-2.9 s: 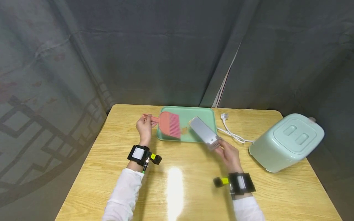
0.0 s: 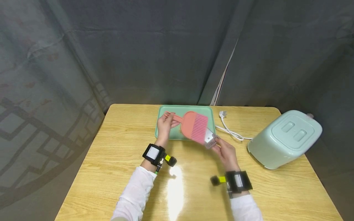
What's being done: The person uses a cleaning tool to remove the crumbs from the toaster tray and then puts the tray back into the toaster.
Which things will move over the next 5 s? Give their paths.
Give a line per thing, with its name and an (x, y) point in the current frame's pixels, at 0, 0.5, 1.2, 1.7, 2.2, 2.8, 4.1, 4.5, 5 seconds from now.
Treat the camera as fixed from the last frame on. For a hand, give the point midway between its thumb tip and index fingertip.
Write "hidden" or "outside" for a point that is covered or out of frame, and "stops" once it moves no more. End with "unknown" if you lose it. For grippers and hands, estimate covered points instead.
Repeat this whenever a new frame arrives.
pink hand brush: (191, 126) (187, 124) (181, 121) (179, 120) (176, 118) (171, 118) (196, 125) (197, 129) (193, 129)
silver toaster crumb tray: (207, 135) (203, 133) (202, 133) (202, 133) (202, 133) (201, 132) (213, 140) (213, 140) (209, 137)
left hand: (176, 114) (171, 113) (167, 111) (166, 110) (162, 111) (158, 111) (180, 112) (181, 117) (176, 118)

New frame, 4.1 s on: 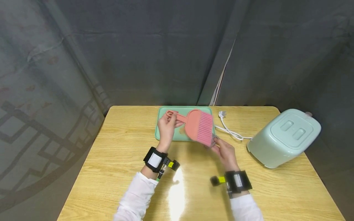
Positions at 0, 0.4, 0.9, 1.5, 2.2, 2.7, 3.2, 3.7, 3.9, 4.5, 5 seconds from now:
pink hand brush: (195, 125) (196, 130) (192, 129) (185, 126) (180, 125) (177, 125) (175, 126) (172, 126) (170, 126) (173, 119) (191, 126)
silver toaster crumb tray: (213, 140) (213, 140) (209, 137) (203, 134) (203, 132) (202, 132) (202, 132) (202, 131) (202, 131) (203, 131) (209, 136)
left hand: (179, 113) (181, 118) (176, 119) (168, 117) (163, 117) (161, 117) (159, 118) (158, 118) (155, 118) (156, 111) (174, 114)

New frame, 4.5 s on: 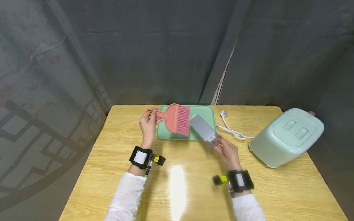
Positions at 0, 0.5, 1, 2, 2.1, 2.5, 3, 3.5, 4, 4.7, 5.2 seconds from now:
pink hand brush: (174, 118) (193, 125) (198, 130) (188, 127) (187, 127) (185, 124) (181, 124) (176, 124) (170, 124) (192, 130) (196, 133)
silver toaster crumb tray: (205, 130) (211, 135) (214, 138) (206, 133) (206, 132) (205, 133) (205, 132) (204, 132) (204, 131) (210, 135) (205, 131)
left hand: (157, 110) (175, 113) (182, 118) (172, 118) (171, 117) (168, 115) (165, 115) (161, 116) (154, 116) (175, 117) (180, 120)

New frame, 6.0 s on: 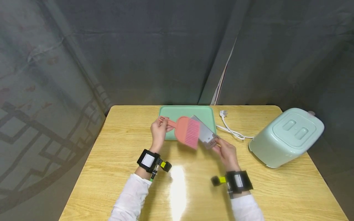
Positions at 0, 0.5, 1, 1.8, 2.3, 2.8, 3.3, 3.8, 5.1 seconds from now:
pink hand brush: (184, 130) (180, 129) (177, 127) (173, 126) (169, 124) (181, 125) (194, 133) (192, 132) (179, 124)
silver toaster crumb tray: (204, 132) (204, 132) (204, 132) (203, 131) (203, 131) (204, 132) (212, 139) (210, 136) (203, 132)
left hand: (169, 119) (166, 118) (163, 117) (159, 117) (153, 115) (163, 114) (176, 121) (175, 122) (162, 115)

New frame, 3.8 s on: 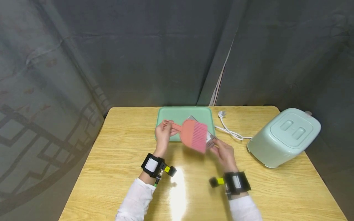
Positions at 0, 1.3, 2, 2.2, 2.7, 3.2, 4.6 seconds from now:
pink hand brush: (191, 133) (177, 125) (173, 125) (173, 124) (167, 125) (174, 123) (190, 130)
silver toaster crumb tray: (209, 137) (202, 133) (202, 132) (202, 132) (202, 131) (202, 131) (206, 136)
left hand: (174, 123) (161, 116) (157, 117) (157, 117) (151, 117) (156, 112) (176, 117)

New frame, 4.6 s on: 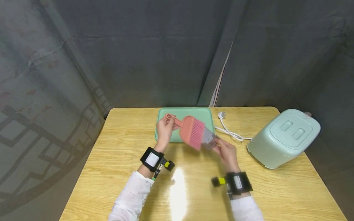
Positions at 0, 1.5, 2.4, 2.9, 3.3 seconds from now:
pink hand brush: (190, 130) (176, 125) (170, 124) (161, 126) (159, 128)
left hand: (176, 117) (164, 115) (159, 116) (145, 120) (139, 128)

